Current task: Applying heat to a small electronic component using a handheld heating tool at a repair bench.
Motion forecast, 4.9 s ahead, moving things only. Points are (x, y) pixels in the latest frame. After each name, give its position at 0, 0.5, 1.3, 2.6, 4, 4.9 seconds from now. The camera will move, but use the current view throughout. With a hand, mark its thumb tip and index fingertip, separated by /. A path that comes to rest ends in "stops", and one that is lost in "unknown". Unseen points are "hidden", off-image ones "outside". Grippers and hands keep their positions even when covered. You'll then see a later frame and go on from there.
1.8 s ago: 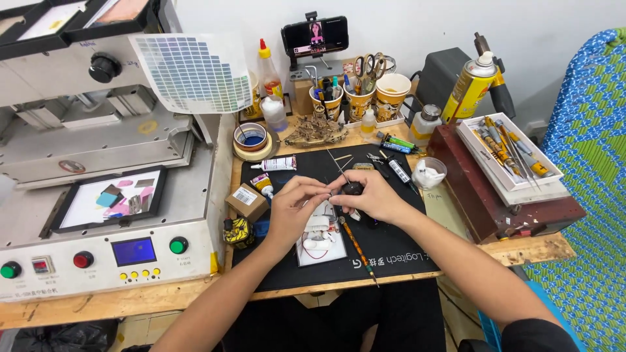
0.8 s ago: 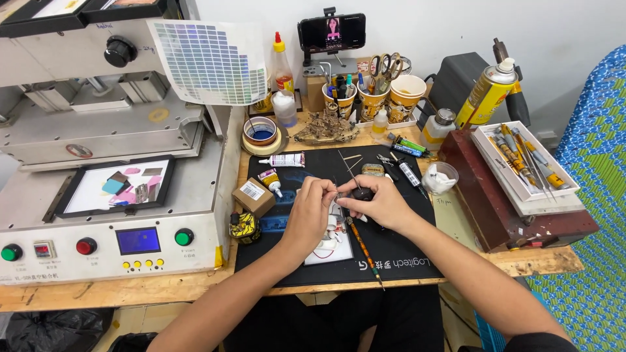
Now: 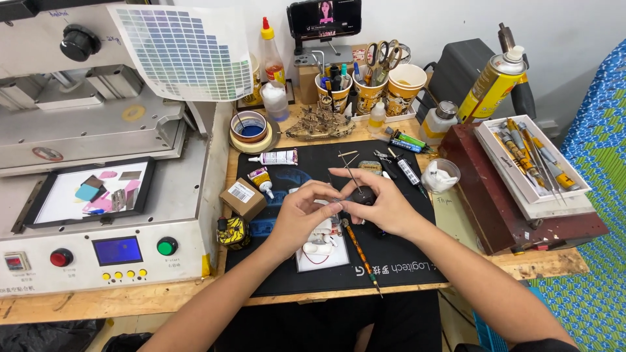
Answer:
black handheld tool with thin metal rod: (363, 196) (357, 206) (356, 206) (356, 210) stops
small grey electronic component: (341, 202) (305, 174) (313, 179) stops
left hand: (341, 204)/(341, 193) (307, 179)/(308, 160) (315, 185)/(316, 171) stops

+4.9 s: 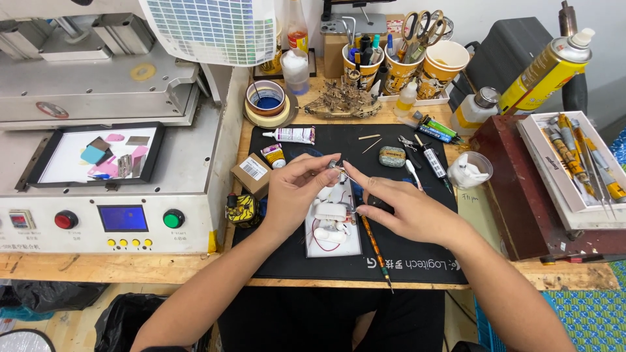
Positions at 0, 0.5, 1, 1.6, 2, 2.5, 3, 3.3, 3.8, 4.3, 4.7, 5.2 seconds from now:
black handheld tool with thin metal rod: (378, 202) (377, 204) (378, 207) (377, 208) (378, 209) (379, 209) (381, 210) (382, 206) (382, 213) (382, 217) (385, 219) (385, 222)
small grey electronic component: (334, 164) (331, 165) (331, 169) (329, 170) (332, 171) (332, 172) (331, 172) (332, 167) (331, 178) (331, 183) (333, 187) (333, 190)
left hand: (336, 172)/(336, 153) (337, 174)/(332, 145) (341, 179)/(338, 156) (340, 178)/(335, 157) (342, 179)/(337, 159) (344, 181)/(338, 160) (343, 182)/(337, 161) (338, 178)/(336, 157) (335, 184)/(324, 176) (340, 191)/(327, 182) (341, 196)/(329, 186) (341, 201)/(329, 189)
right hand: (362, 207)/(346, 159) (360, 209)/(342, 160) (360, 212)/(341, 163) (360, 213)/(341, 164) (360, 213)/(342, 164) (362, 214)/(342, 167) (361, 214)/(340, 168) (364, 212)/(346, 166) (365, 221)/(342, 175) (365, 227)/(340, 180) (368, 231)/(341, 184) (371, 233)/(343, 188)

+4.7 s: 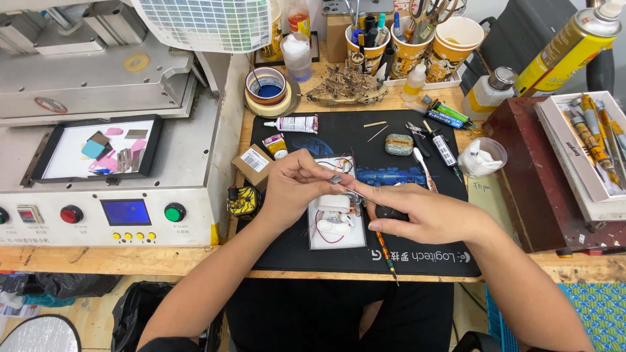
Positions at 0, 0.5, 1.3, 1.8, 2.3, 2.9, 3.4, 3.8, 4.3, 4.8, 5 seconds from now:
black handheld tool with thin metal rod: (389, 212) (390, 215) (391, 218) (395, 207) (392, 213) outside outside outside outside outside outside
small grey electronic component: (335, 179) (335, 182) (338, 187) (343, 181) (353, 215) hidden hidden hidden hidden outside outside
left hand: (343, 188)/(331, 178) (344, 193)/(331, 181) (343, 195)/(333, 181) (350, 191)/(342, 175) (359, 229)/(356, 212) outside outside outside outside outside outside
right hand: (371, 224)/(343, 176) (375, 227)/(345, 180) (378, 229)/(344, 182) (381, 222)/(354, 169) (359, 213)/(353, 204) outside/(340, 336) outside outside outside outside outside

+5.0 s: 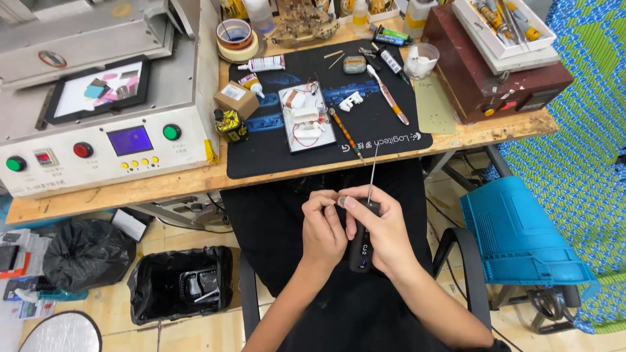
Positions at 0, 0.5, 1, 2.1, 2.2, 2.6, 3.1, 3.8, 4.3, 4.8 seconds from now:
black handheld tool with thin metal rod: (367, 212) (369, 214) (378, 223) (359, 252) (356, 253) (362, 299) (357, 306) (356, 309) (353, 307) (352, 306)
small grey electronic component: (341, 201) (345, 207) (355, 219) (338, 260) (335, 260) (297, 250) (297, 263) (297, 266) (295, 268) (294, 278)
left hand: (328, 205)/(331, 205) (333, 208)/(331, 201) (223, 218)/(207, 214) (343, 269)/(336, 247) (342, 265)/(333, 248) (309, 257)/(293, 243) (307, 268)/(291, 254) (305, 274)/(291, 259) (299, 277)/(295, 258) (296, 289)/(297, 266)
right hand: (345, 202)/(340, 195) (350, 207)/(345, 199) (358, 220)/(354, 214) (341, 258)/(344, 255) (340, 256)/(342, 255) (351, 317)/(328, 255) (340, 323)/(324, 254) (338, 326)/(321, 258) (337, 323)/(316, 260) (336, 322)/(316, 260)

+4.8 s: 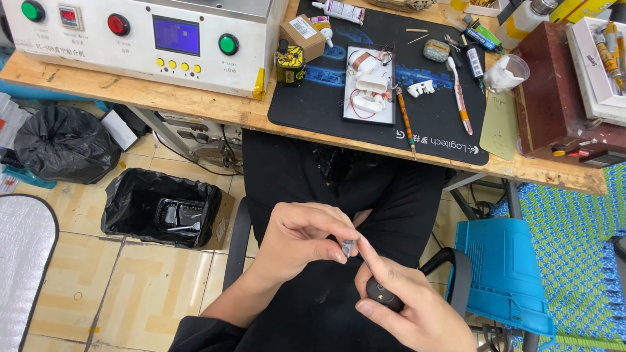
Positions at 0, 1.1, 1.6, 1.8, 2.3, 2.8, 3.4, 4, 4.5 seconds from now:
black handheld tool with thin metal rod: (383, 293) (378, 285) (376, 285) (376, 285) (379, 289) (388, 281) (412, 244) (384, 232) (394, 266)
small grey electronic component: (347, 247) (348, 227) (346, 228) (346, 230) (348, 232) (342, 227) (352, 232) (358, 230) (341, 212)
left hand: (347, 260)/(354, 236) (343, 231)/(349, 220) (341, 234)/(346, 221) (341, 236)/(346, 223) (339, 241)/(348, 226) (334, 235)/(346, 221) (352, 237)/(358, 223) (356, 238)/(362, 214) (342, 225)/(345, 198)
right hand: (358, 303)/(359, 236) (352, 292)/(362, 222) (350, 294)/(358, 225) (350, 294)/(359, 226) (353, 299)/(359, 232) (362, 288)/(372, 221) (377, 244)/(391, 189) (361, 230)/(358, 196) (370, 272)/(384, 209)

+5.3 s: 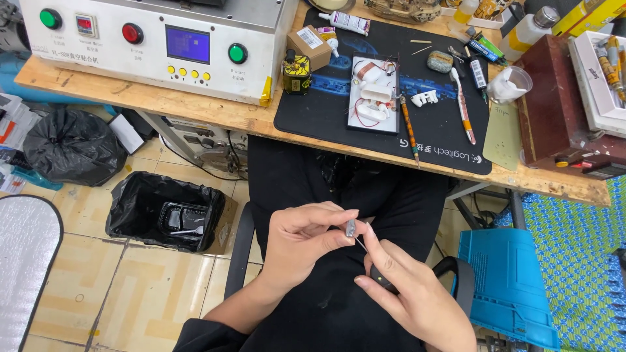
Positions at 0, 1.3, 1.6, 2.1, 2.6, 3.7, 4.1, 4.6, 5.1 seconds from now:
left hand: (352, 241)/(351, 216) (352, 241)/(346, 220) (350, 246)/(354, 220) (350, 240)/(366, 223) (350, 242)/(362, 222) (353, 244)/(360, 217) (354, 242)/(361, 215) (355, 243)/(358, 217) (359, 233)/(360, 212)

